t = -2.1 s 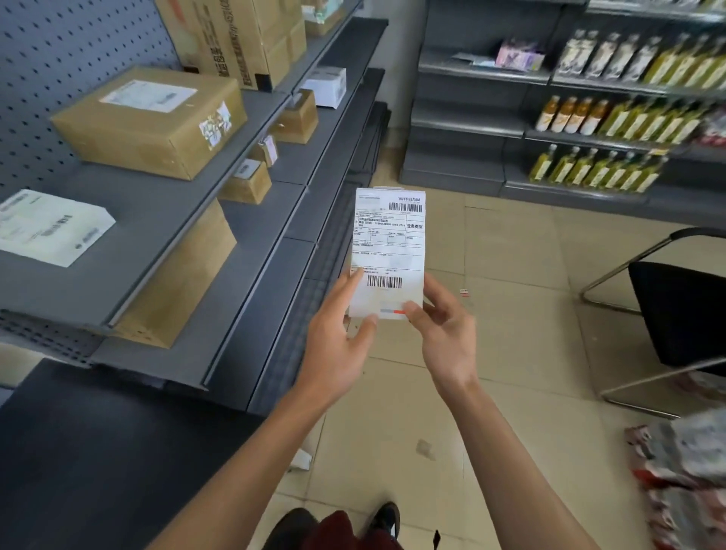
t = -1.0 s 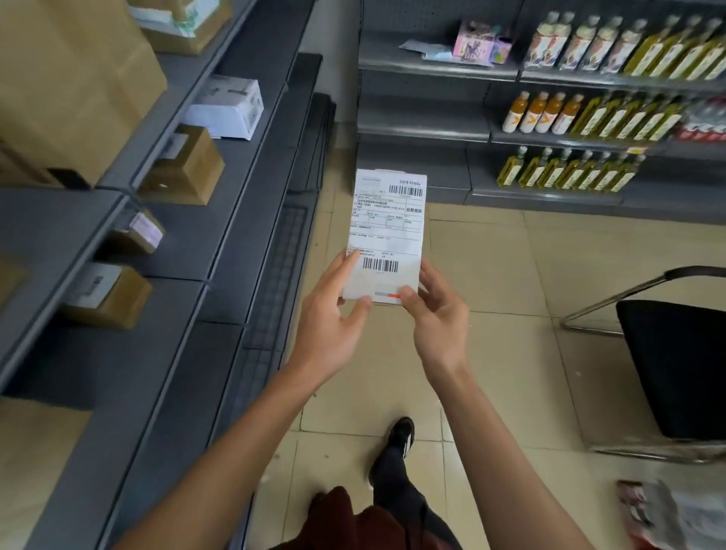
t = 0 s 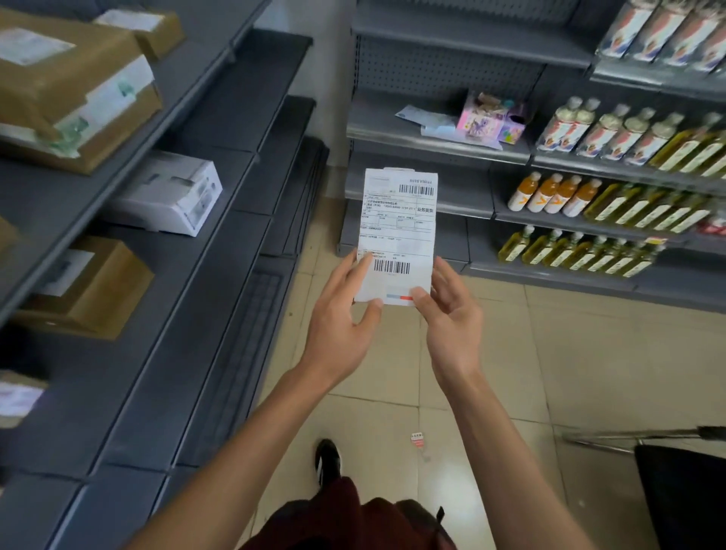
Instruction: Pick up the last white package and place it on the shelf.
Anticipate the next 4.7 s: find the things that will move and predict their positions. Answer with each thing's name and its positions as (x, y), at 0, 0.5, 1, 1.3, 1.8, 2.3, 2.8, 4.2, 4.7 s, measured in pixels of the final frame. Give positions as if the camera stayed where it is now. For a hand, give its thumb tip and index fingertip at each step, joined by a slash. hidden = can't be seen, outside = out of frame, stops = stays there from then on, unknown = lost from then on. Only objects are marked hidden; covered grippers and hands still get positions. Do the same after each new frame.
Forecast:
small white package with shipping label: (397, 235) (398, 163) (358, 120) (324, 108) (278, 106) (263, 129) (244, 141) (204, 137) (205, 140)
left hand: (374, 300)/(367, 254) (378, 204)/(374, 166) (359, 143)/(351, 110) (329, 124)/(314, 99) (289, 119)/(271, 99) (292, 125)/(272, 112) (272, 140)/(256, 130) (234, 144)/(219, 139) (249, 139)/(227, 139)
right hand: (415, 293)/(430, 255) (413, 200)/(419, 173) (384, 139)/(382, 117) (350, 118)/(344, 98) (307, 104)/(296, 85) (295, 115)/(285, 110) (271, 126)/(263, 124) (232, 122)/(223, 120) (249, 126)/(231, 123)

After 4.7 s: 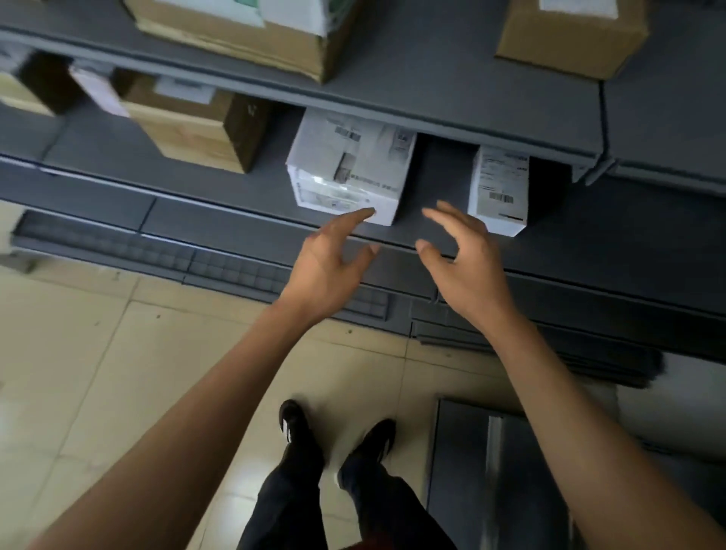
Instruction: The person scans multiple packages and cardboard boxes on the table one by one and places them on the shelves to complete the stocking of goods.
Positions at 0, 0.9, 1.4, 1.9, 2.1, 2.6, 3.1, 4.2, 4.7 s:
left hand: (373, 243)/(371, 208) outside outside outside outside outside outside outside outside
right hand: (421, 241)/(425, 209) outside outside outside outside outside outside outside outside

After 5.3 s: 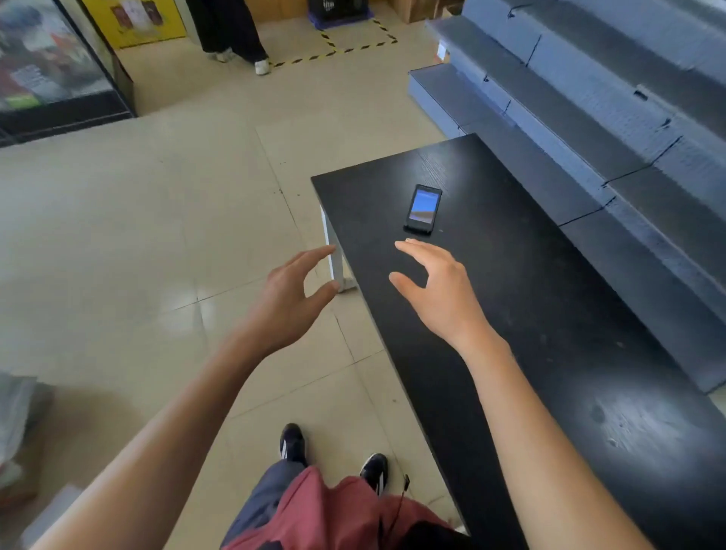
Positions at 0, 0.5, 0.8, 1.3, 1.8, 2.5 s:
black smartphone with lit screen: (423, 209) (423, 209) (423, 209) (423, 209) (422, 206) (406, 196)
left hand: (336, 279)/(333, 245) (328, 174)/(333, 151) (358, 168)/(368, 148) (405, 175)/(411, 168) (413, 193)/(416, 192) (393, 180)/(394, 186)
right hand: (395, 273)/(398, 241) (401, 198)/(411, 179) (410, 193)/(422, 175) (438, 196)/(451, 188) (424, 214)/(447, 209) (394, 197)/(405, 200)

